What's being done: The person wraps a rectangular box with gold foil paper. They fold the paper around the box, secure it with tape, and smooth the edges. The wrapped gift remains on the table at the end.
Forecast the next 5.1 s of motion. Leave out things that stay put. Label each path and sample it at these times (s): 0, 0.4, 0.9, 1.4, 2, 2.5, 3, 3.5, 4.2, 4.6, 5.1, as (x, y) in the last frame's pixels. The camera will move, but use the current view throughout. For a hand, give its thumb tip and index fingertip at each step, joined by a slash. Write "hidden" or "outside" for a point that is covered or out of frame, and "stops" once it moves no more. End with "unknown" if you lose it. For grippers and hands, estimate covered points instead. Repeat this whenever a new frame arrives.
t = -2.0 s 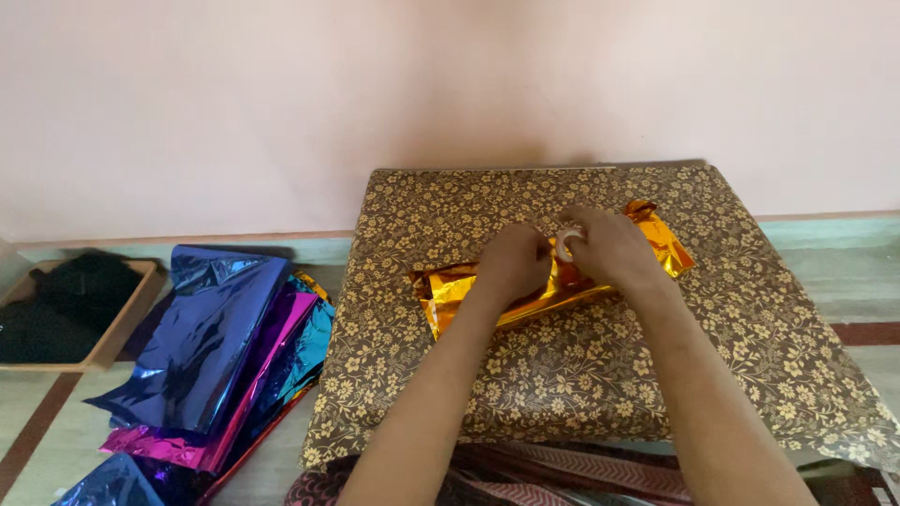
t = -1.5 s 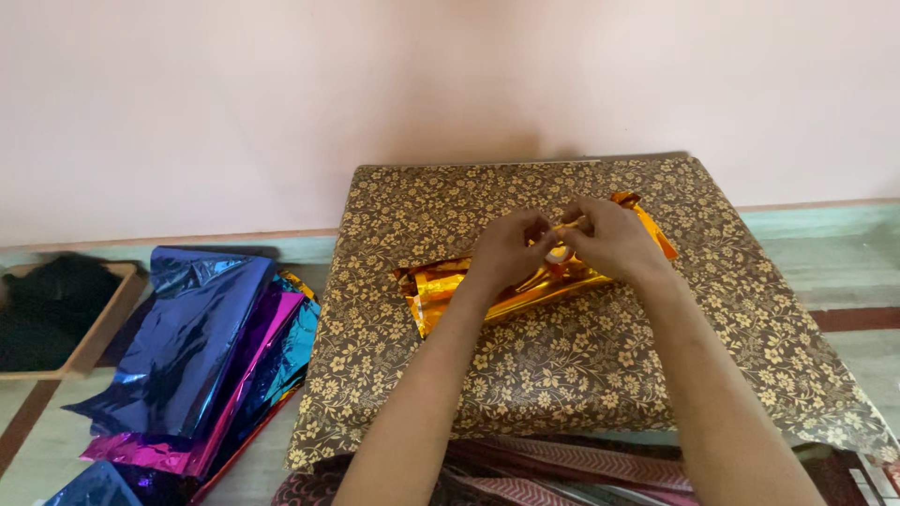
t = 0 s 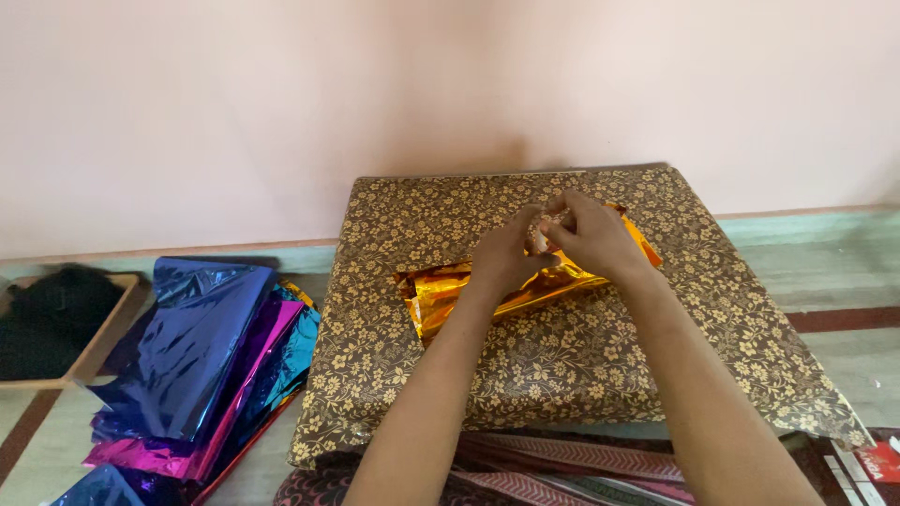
yellow-handled knife: hidden (635, 304) (648, 311) (680, 291) (618, 258) (596, 261) (600, 266) (602, 308) (656, 324) stops
left hand: (554, 262)/(538, 217) (563, 259)/(539, 231) (564, 251)/(534, 238) (561, 244)/(528, 231) (560, 241)/(532, 235) (555, 239)/(520, 249) (557, 239)/(528, 246) (549, 230)/(531, 246) (550, 219)/(533, 253) (535, 211)/(540, 247) (544, 211)/(549, 249)
right hand: (548, 228)/(556, 214) (641, 280)/(641, 274) (642, 309)/(643, 291) (692, 297)/(689, 288) (610, 263)/(604, 245) (575, 264)/(576, 249) (586, 273)/(583, 261) (595, 313)/(592, 300) (543, 251)/(548, 257) (545, 250)/(545, 251) (567, 262)/(566, 258)

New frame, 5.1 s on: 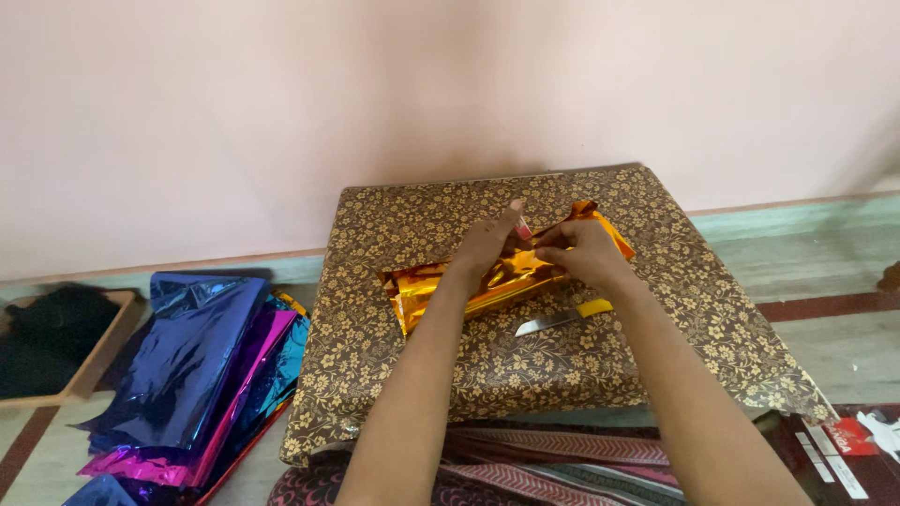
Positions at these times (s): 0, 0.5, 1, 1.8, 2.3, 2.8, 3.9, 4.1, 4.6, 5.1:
small red and white tape roll: (522, 231) (557, 259) (634, 290) (742, 314) (740, 314) (716, 305) (709, 309) (713, 322) stops
left hand: (517, 205)/(525, 241) (565, 270)/(559, 253) (644, 319)/(631, 276) (727, 324)/(737, 310) (729, 330)/(734, 304) (726, 305)/(728, 293) (719, 318)/(704, 297) (673, 277)/(655, 273) (537, 282)/(509, 231) (530, 295)/(499, 231)
right hand: (541, 252)/(541, 249) (577, 272)/(577, 270) (646, 287)/(634, 290) (764, 319)/(751, 308) (753, 325)/(748, 313) (739, 321)/(728, 310) (742, 312)/(722, 295) (711, 272)/(694, 261) (510, 249)/(513, 224) (536, 252)/(542, 224)

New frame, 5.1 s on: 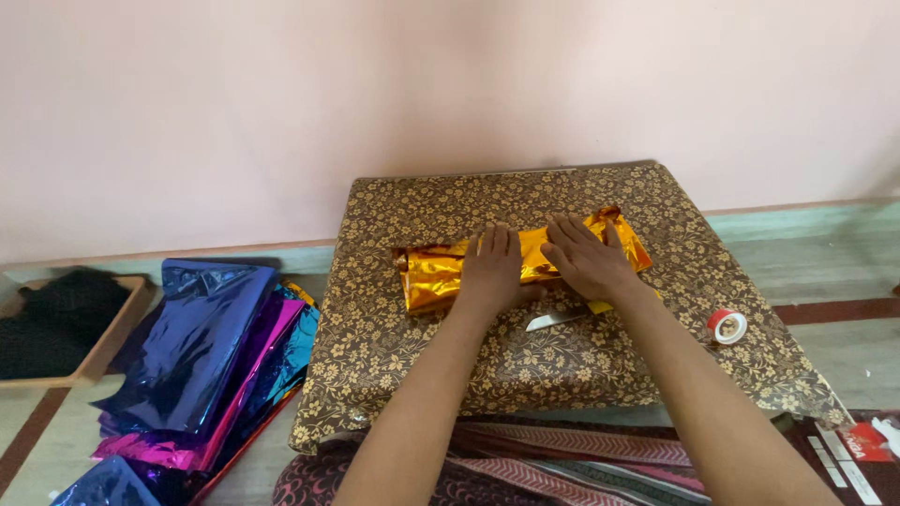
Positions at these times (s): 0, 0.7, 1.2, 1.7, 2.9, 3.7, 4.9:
box wrapped in gold foil: (526, 259) (511, 237) (502, 237) (497, 222) (494, 209) (498, 228) (496, 202)
left hand: (541, 293)/(511, 227) (538, 255)/(533, 218) (537, 261)/(540, 232) (513, 259)/(530, 246) (495, 251)/(504, 248) (491, 304)/(519, 271) (494, 220)/(479, 219)
right hand: (548, 250)/(555, 222) (557, 251)/(561, 231) (582, 244)/(576, 245) (576, 289)/(541, 262) (547, 269)/(547, 235) (550, 288)/(532, 265) (534, 230)/(543, 223)

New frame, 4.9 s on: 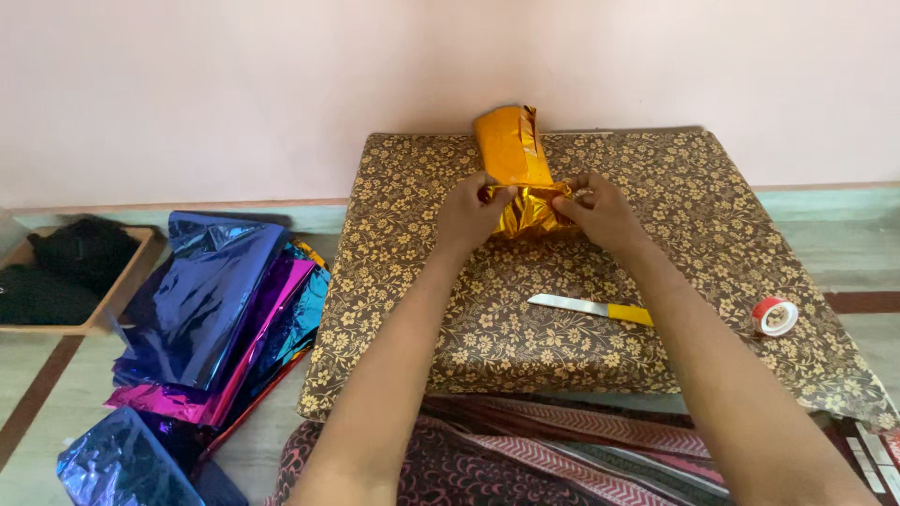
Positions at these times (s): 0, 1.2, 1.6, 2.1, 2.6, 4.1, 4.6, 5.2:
box wrapped in gold foil: (517, 171) (517, 171) (518, 171) (520, 175) (522, 175) (536, 199) (532, 197) (536, 204)
small red and white tape roll: (773, 316) (773, 316) (773, 316) (773, 316) (773, 316) (773, 316) (771, 321) (651, 211)
left hand: (516, 191)/(499, 189) (510, 205)/(490, 186) (506, 202)/(483, 177) (523, 213)/(531, 191) (536, 216)/(535, 208) (546, 232)/(545, 229) stops
right hand: (559, 204)/(568, 196) (559, 220)/(555, 182) (555, 216)/(559, 183) (559, 214)/(563, 201) (561, 212)/(566, 194) (730, 254)/(726, 242) (760, 311)/(755, 308) (659, 192)/(641, 207)

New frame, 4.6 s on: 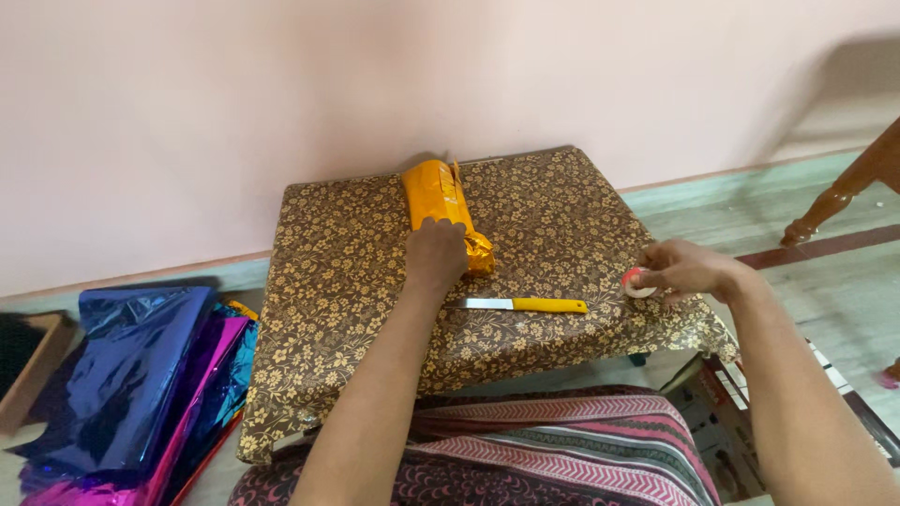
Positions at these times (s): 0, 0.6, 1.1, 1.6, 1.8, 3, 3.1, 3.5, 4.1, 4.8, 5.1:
small red and white tape roll: (638, 282) (532, 210) (465, 209) (471, 204) (471, 205) (462, 203) (460, 204) (451, 209) (457, 200) stops
left hand: (455, 240)/(456, 239) (459, 244)/(459, 238) (461, 228)/(445, 222) (451, 226)/(444, 223) (451, 230)/(443, 227) (451, 236)/(446, 236) (450, 237)/(446, 237) (450, 240)/(447, 238) (455, 237)/(438, 232) (450, 226)/(444, 227) (450, 231)/(447, 232)
right hand: (630, 277)/(631, 277) (537, 195)/(529, 209) (471, 197)/(464, 208) (479, 198)/(471, 209) (481, 199)/(474, 209) (471, 195)/(472, 209) (468, 198)/(468, 210) (456, 214)/(458, 216) (468, 204)/(467, 204) stops

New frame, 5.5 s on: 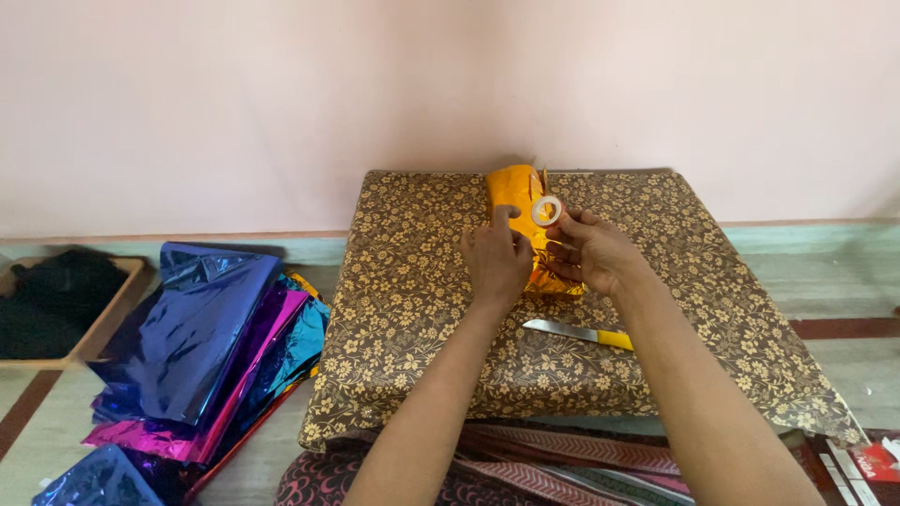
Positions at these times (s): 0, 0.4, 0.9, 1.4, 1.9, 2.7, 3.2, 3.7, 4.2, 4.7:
small red and white tape roll: (547, 211) (545, 212) (542, 216) (529, 221) (540, 222) (541, 221) (537, 225) stops
left hand: (522, 239)/(518, 220) (534, 242)/(529, 236) (531, 239)/(531, 238) (518, 249)/(518, 248) (529, 253)/(533, 254) (534, 263)/(522, 237) (528, 265)/(535, 258) (537, 272)/(541, 260) (538, 263)/(538, 252) (539, 267)/(535, 264)
right hand: (560, 216)/(556, 216) (560, 218)/(556, 217) (553, 219)/(547, 223) (537, 220)/(535, 224) (546, 220)/(544, 223) (548, 217)/(547, 233) (542, 225)/(539, 233) (539, 227)/(539, 231) (541, 228)/(539, 231) (531, 217)/(536, 226)

